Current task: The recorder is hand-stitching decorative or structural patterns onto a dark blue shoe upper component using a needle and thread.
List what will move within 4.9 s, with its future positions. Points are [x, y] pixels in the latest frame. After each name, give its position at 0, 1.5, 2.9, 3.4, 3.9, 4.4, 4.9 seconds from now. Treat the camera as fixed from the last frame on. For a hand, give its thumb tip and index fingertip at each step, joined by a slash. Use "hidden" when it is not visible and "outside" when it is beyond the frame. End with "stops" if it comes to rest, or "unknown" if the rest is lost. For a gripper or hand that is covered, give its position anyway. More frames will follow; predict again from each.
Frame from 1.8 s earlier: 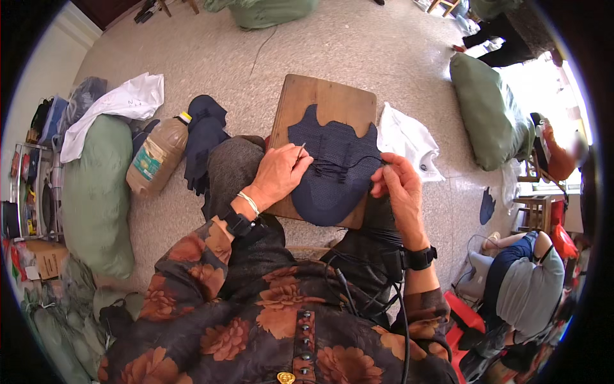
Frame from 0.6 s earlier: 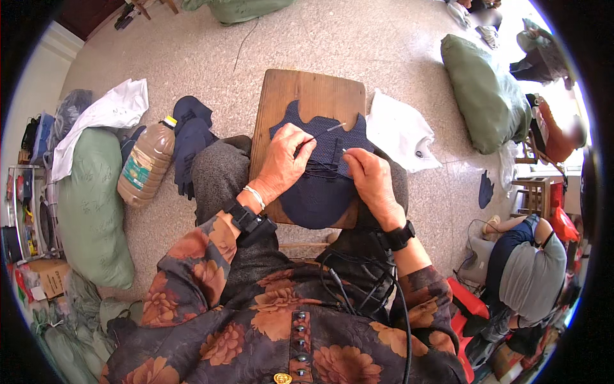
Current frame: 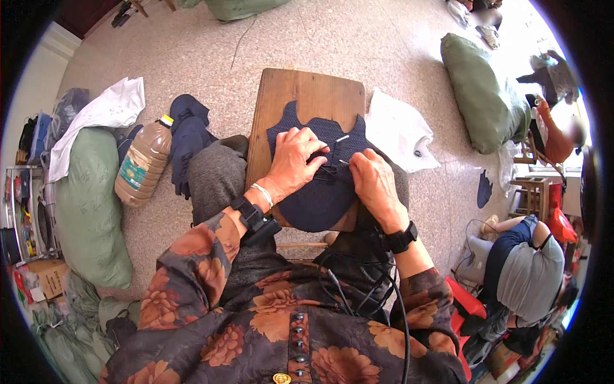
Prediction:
dark lace cord with needle tips: [330, 165] [337, 157] [318, 157] [307, 162] [323, 158] [319, 153] [308, 155]
left hand: [325, 160]/[325, 152] [329, 151]/[329, 149] [295, 156]/[294, 154] [293, 158]/[294, 154] [295, 161]/[292, 163] [291, 143]/[296, 142] [286, 156]/[286, 153]
right hand: [355, 165]/[356, 165] [351, 149]/[347, 150] [340, 158]/[337, 155] [321, 160]/[324, 157] [354, 159]/[353, 150] [340, 164]/[340, 155] [328, 167]/[325, 153]

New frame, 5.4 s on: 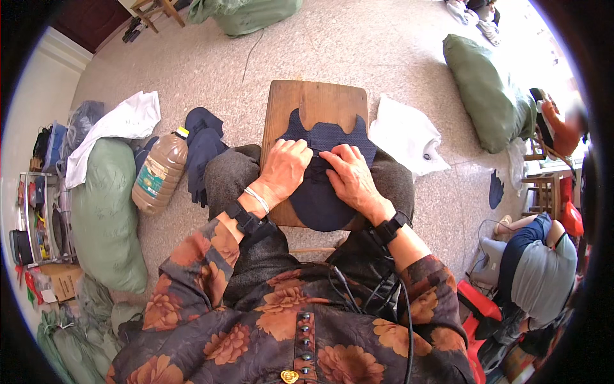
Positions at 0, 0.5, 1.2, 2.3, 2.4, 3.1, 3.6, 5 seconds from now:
dark lace cord with needle tips: [317, 157] [317, 157] [321, 158] [333, 157] [334, 158] [340, 162] [337, 160] [343, 158]
left hand: [307, 159]/[305, 157] [306, 157]/[303, 156] [311, 154]/[307, 154] [306, 153]/[305, 152] [305, 153]/[305, 152] [325, 151]/[328, 147] [324, 148]/[329, 147] [331, 155]/[329, 152]
right hand: [332, 171]/[325, 154] [332, 162]/[329, 152] [328, 161]/[332, 153] [352, 159]/[354, 158] [361, 160]/[363, 160] [362, 168]/[363, 162] [354, 149]/[348, 147] [356, 159]/[357, 156]

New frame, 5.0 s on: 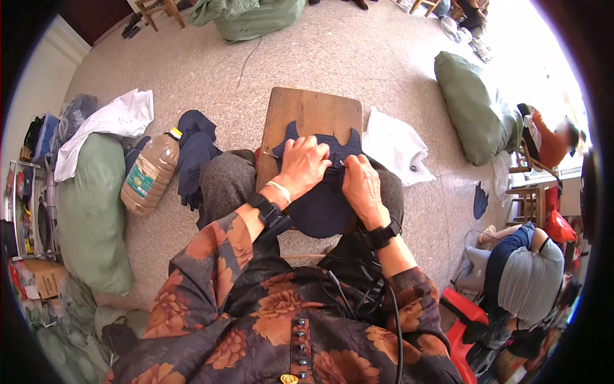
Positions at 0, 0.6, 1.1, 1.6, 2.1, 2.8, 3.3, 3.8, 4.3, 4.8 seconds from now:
dark lace cord with needle tips: [336, 167] [335, 166] [334, 164] [334, 166] [335, 168] [333, 162] [322, 166] stops
left hand: [325, 163]/[324, 160] [330, 163]/[331, 158] [326, 162]/[329, 155] [324, 158]/[325, 157] [319, 163]/[327, 159] [324, 157]/[325, 155] [306, 143]/[305, 141] [253, 149]/[256, 136] [131, 120]/[133, 115] [134, 81]/[138, 83]
right hand: [348, 168]/[350, 165] [347, 160]/[348, 159] [346, 156]/[344, 153] [354, 165]/[348, 152] [349, 165]/[345, 153] [347, 163]/[345, 155] [345, 167]/[346, 159] [352, 167]/[353, 167] [348, 164]/[346, 162] [348, 169]/[347, 166]

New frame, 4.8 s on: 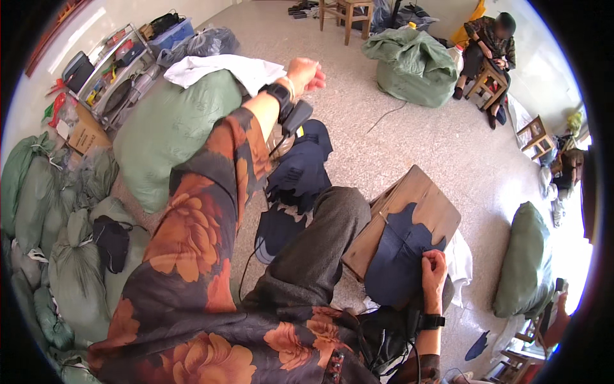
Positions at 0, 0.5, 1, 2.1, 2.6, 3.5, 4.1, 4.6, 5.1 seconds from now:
dark lace cord with needle tips: [406, 247] [406, 247] [406, 247] [392, 230] [406, 231] [398, 244] [395, 239] stops
left hand: [320, 65]/[321, 69] [346, 142]/[347, 143] [325, 138]/[324, 142] [391, 203]/[391, 205] [400, 222]/[399, 224] [413, 215]/[412, 214] [398, 228]/[399, 226] stops
right hand: [426, 259]/[426, 256] [435, 254]/[434, 251] [437, 269]/[436, 265] [399, 237]/[403, 232] [410, 235]/[413, 233] [416, 259]/[420, 253] [404, 255]/[415, 240] stops

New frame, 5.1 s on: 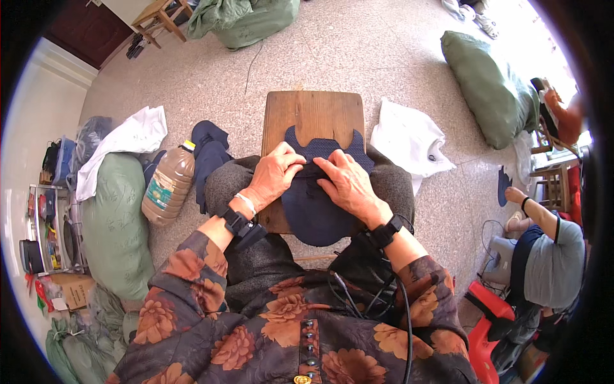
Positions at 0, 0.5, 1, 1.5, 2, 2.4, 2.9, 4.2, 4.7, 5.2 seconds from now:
dark lace cord with needle tips: [310, 170] [314, 166] [317, 165] [314, 167] [317, 166] [314, 169] [315, 168] [334, 164] [320, 168] [326, 166]
left hand: [299, 165]/[301, 161] [305, 161]/[304, 158] [303, 162]/[300, 159] [303, 159]/[299, 159] [305, 161]/[302, 159] [307, 161]/[305, 159] [309, 160]/[305, 159] [332, 157]/[331, 156] [312, 157]/[309, 157] [318, 156]/[315, 156]
right hand: [322, 183]/[318, 160] [322, 187]/[324, 156] [330, 177]/[326, 158] [325, 167]/[327, 161] [327, 163]/[330, 162] [321, 161]/[323, 159] [322, 161]/[325, 160] [346, 169]/[349, 164] [336, 178]/[340, 156] [340, 179]/[343, 157]

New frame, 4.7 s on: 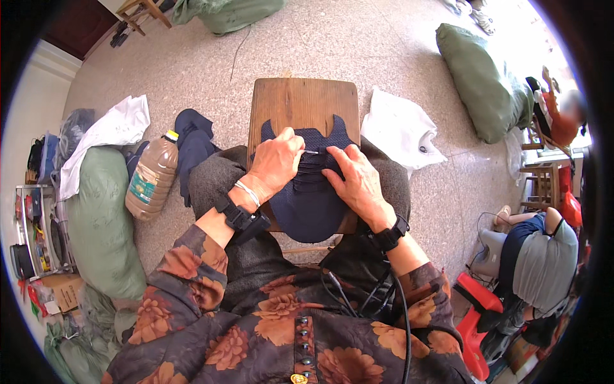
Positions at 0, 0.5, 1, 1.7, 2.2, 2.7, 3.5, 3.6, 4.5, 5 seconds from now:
dark lace cord with needle tips: [311, 161] [318, 159] [323, 158] [320, 159] [320, 159] [318, 158] [306, 160] [306, 160] [321, 168] [321, 170]
left hand: [303, 150]/[300, 150] [309, 149]/[305, 149] [315, 151]/[312, 149] [313, 151]/[311, 149] [311, 155]/[308, 151] [310, 157]/[306, 154] [291, 150]/[288, 147] [288, 148]/[284, 146] [316, 159]/[312, 157] [319, 160]/[315, 158]
right hand: [328, 173]/[333, 150] [332, 173]/[335, 151] [333, 155]/[333, 150] [337, 157]/[338, 156] [338, 158]/[341, 154] [343, 157]/[342, 151] [330, 158]/[337, 153] [326, 160]/[336, 154] [332, 165]/[336, 164] [332, 165]/[338, 166]

